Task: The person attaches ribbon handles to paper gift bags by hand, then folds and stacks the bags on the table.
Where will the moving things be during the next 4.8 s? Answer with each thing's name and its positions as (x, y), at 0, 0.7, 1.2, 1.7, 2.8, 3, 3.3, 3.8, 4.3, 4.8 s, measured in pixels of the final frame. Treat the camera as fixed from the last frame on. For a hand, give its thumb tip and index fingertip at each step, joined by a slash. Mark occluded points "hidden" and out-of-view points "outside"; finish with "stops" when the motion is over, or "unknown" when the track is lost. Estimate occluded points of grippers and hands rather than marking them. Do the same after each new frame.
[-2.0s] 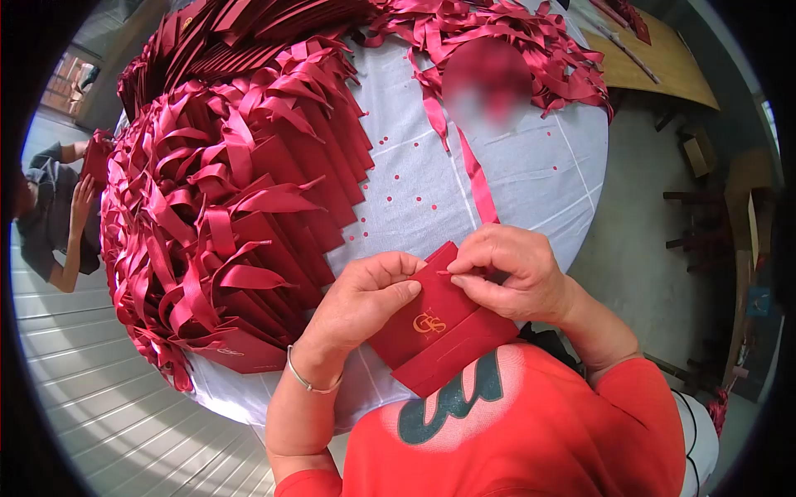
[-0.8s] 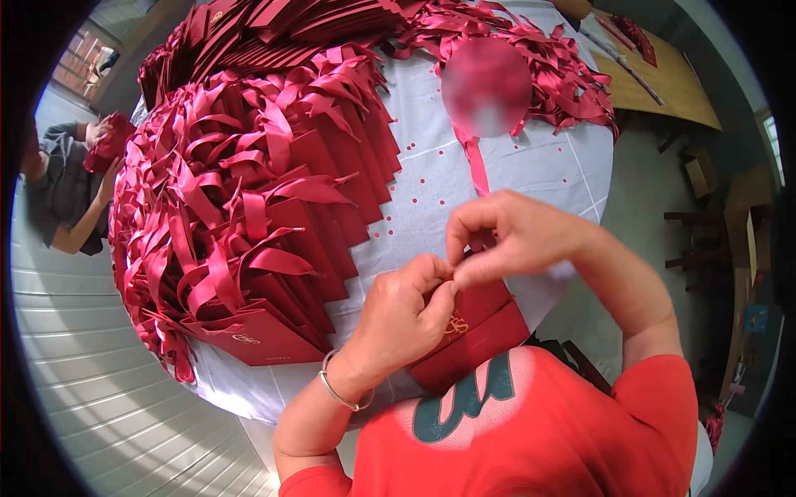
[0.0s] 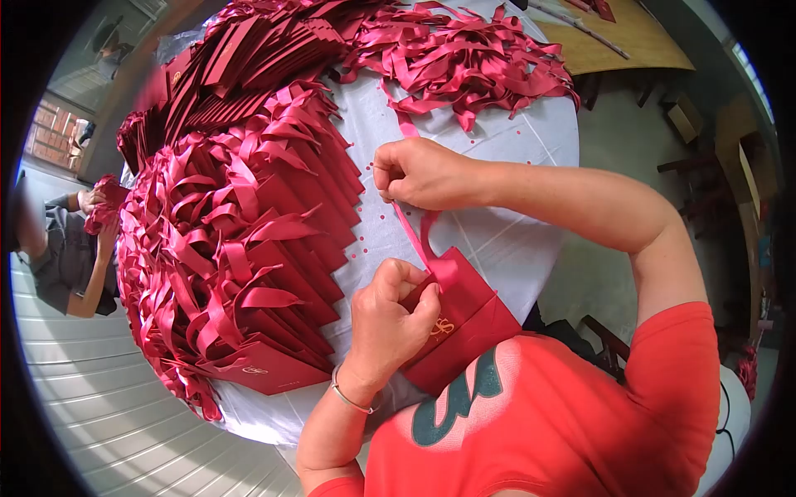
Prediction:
red paper gift bag with gold logo: (454, 323) (451, 323) (448, 323) (442, 345) (451, 328) (450, 329) (449, 324) (447, 324) (445, 323) (431, 320)
pink satin ribbon: (423, 239) (422, 220) (430, 227) hidden (412, 268) (429, 255) (469, 231) (454, 252) (435, 254) (405, 238)
left hand: (429, 288)/(412, 282) (433, 281)/(426, 264) (442, 287)/(429, 261) (408, 309)/(422, 289) (434, 280)/(415, 269) (434, 281)/(417, 261) (436, 281)/(419, 262) (434, 281)/(418, 263) (424, 280)/(418, 261) (393, 294)/(396, 271)
right hand: (398, 188)/(384, 189) (427, 266)/(444, 252) (440, 242)/(439, 234) (192, 423)/(167, 402) (426, 283)/(429, 267) (430, 295)/(428, 280) (458, 194)/(439, 190) (469, 227)/(444, 181) (467, 207)/(456, 201) (445, 218)/(448, 209)

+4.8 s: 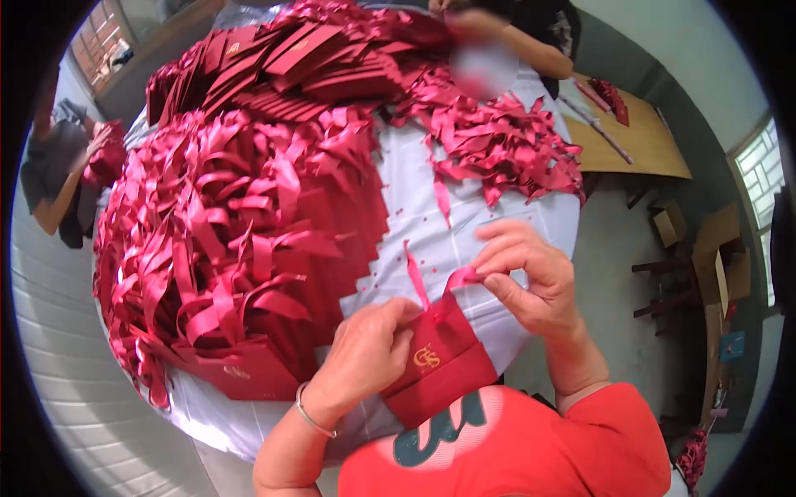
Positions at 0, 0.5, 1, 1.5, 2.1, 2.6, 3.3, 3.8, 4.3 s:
red paper gift bag with gold logo: (433, 362) (436, 367) (440, 369) (442, 369) (446, 364) (449, 360) (449, 355) (444, 363) (442, 369)
pink satin ribbon: (453, 286) (452, 315) (442, 316) (432, 306) (467, 293) stops
left hand: (403, 332)/(410, 313) (406, 333)/(413, 318) (409, 335)/(416, 318) (413, 329)/(414, 322) (424, 323)/(426, 315) (422, 320)/(423, 310) (423, 325)/(422, 317) (418, 327)/(417, 317) (417, 326)/(415, 322)
right hand: (485, 277)/(490, 271) (456, 294)/(451, 283) (442, 299)/(433, 288) (436, 305)/(433, 293) (484, 248)/(469, 231) (441, 105)/(433, 110) (449, 184)/(440, 188) (451, 221)/(449, 222) (450, 212)/(452, 206)

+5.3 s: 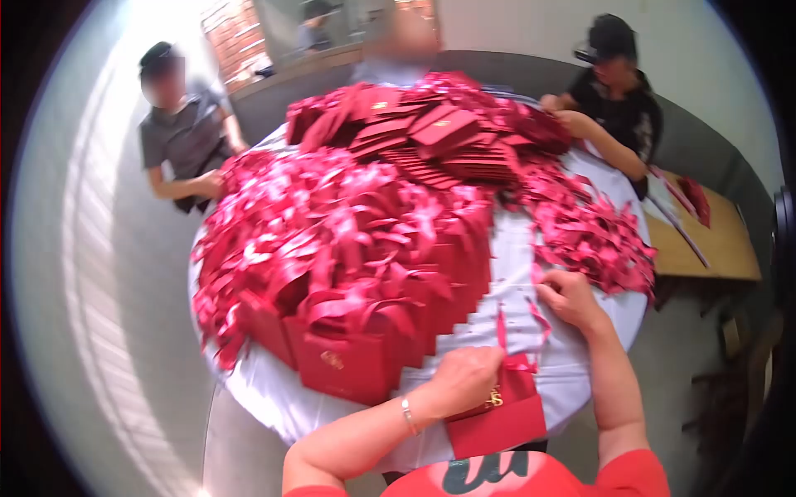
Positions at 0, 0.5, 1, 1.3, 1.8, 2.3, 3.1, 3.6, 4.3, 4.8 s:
pink satin ribbon: (537, 348) (537, 348) (537, 348) (537, 348) (537, 348) (539, 349) (510, 340) (512, 340) (497, 341) (496, 343)
left hand: (489, 368)/(491, 363) (489, 366)/(491, 361) (490, 366)/(492, 362) (491, 366)/(491, 363) (492, 366)/(495, 360) (493, 367)/(495, 363) (486, 361)/(501, 348) (465, 373)/(478, 366) (464, 376)/(473, 379) (462, 378)/(472, 378)
right hand: (540, 288)/(540, 285) (539, 289)/(541, 286) (539, 289)/(541, 286) (539, 289)/(541, 286) (550, 295)/(554, 301) (531, 304)/(535, 304) (517, 359)/(518, 352) (519, 362)/(522, 355) (505, 361)/(508, 354) (479, 382)/(484, 379)

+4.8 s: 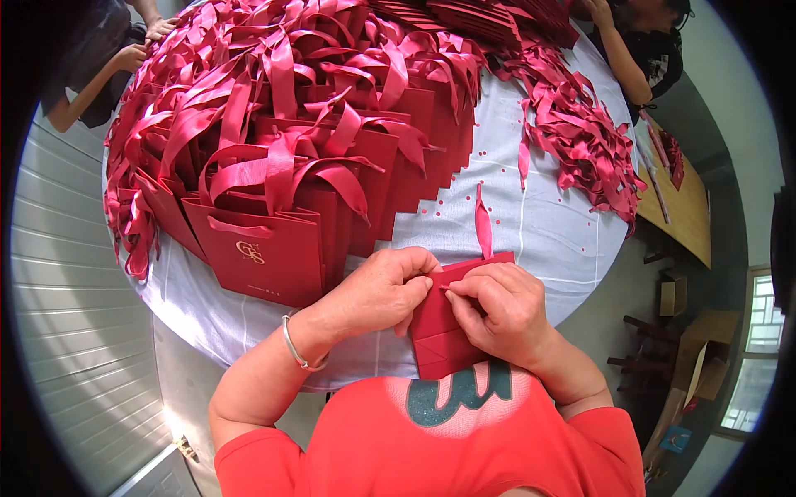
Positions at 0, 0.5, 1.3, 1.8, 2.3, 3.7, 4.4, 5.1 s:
red paper gift bag with gold logo: (463, 318) (453, 321) (475, 320) (476, 324) (482, 320) (474, 321) (470, 319) (467, 319)
pink satin ribbon: (485, 242) (483, 236) (489, 336) (490, 350) (492, 346) (494, 340) (479, 319) (472, 288)
left hand: (430, 282)/(442, 283) (426, 282)/(440, 285) (441, 299)/(434, 279) (437, 318)/(455, 291) (436, 309)/(455, 290) (442, 300)/(453, 289) (437, 301)/(444, 298) (434, 296)/(435, 272)
right hand: (454, 292)/(464, 290) (446, 292)/(456, 288) (452, 285)/(433, 274) (448, 293)/(426, 274) (529, 270)/(535, 270) (483, 252)/(477, 247) (437, 270)/(426, 245) (516, 259)/(515, 254)

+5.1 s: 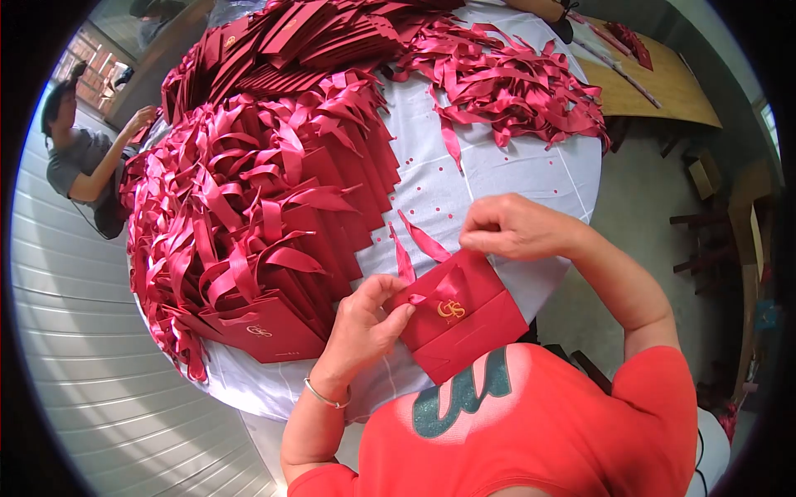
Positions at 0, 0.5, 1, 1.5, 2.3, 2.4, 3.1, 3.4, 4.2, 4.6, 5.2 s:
red paper gift bag with gold logo: (455, 313) (436, 300) (425, 307) stops
pink satin ribbon: (442, 286) (475, 283) (456, 292) (470, 296) (466, 295) (467, 296) (467, 295) (465, 285) stops
left hand: (410, 307)/(402, 287) (443, 251)/(456, 247) (417, 278)/(424, 242) (427, 282)/(435, 251) (438, 288)/(432, 245) (440, 288)/(431, 245) (454, 275)/(428, 247) (448, 281)/(427, 249) (439, 291)/(429, 248) stops
right hand: (467, 243)/(470, 237) (522, 301)/(516, 297) (476, 233)/(463, 225) (515, 222)/(506, 209) (504, 237)/(500, 229) (503, 236)/(499, 228) (503, 236)/(499, 228) (512, 224)/(512, 219) (531, 215)/(525, 208) (535, 221)/(531, 204) (523, 238)/(519, 227)

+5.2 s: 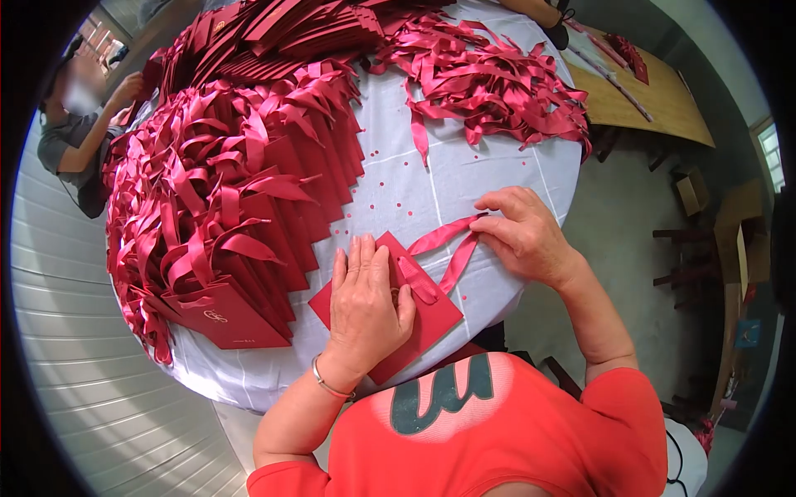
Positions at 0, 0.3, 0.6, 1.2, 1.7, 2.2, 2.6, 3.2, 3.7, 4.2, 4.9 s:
red paper gift bag with gold logo: (387, 308) (387, 308) (387, 308) (387, 308) (387, 308) (385, 304) (377, 327) (403, 305) (402, 305) (402, 305) (393, 310)
pink satin ribbon: (420, 281) (417, 280) (417, 280) (413, 275) (414, 274) (416, 284) (408, 241) (396, 212) (397, 210) (397, 210) (391, 219)
pink satin ribbon: (419, 134) (419, 134) (419, 134) (419, 134) (419, 134) (419, 134) (419, 134) (419, 134) (413, 121) (422, 132) (436, 200)
left hand: (398, 288)/(381, 245) (411, 303)/(385, 249) (439, 338)/(398, 268) (437, 331)/(392, 273) (440, 332)/(392, 277) (428, 345)/(398, 293) (328, 329)/(349, 312) (383, 283)/(375, 272) (393, 289)/(386, 260) (394, 283)/(388, 247) (378, 272)/(389, 264)
right hand: (485, 239)/(480, 227) (455, 295)/(441, 280) (450, 288)/(445, 281) (464, 270)/(455, 255) (476, 219)/(471, 207) (489, 224)/(480, 218) (412, 113)/(401, 124) (464, 204)/(457, 186) (428, 170)/(424, 164) (429, 178)/(425, 171) (423, 266)/(416, 254)

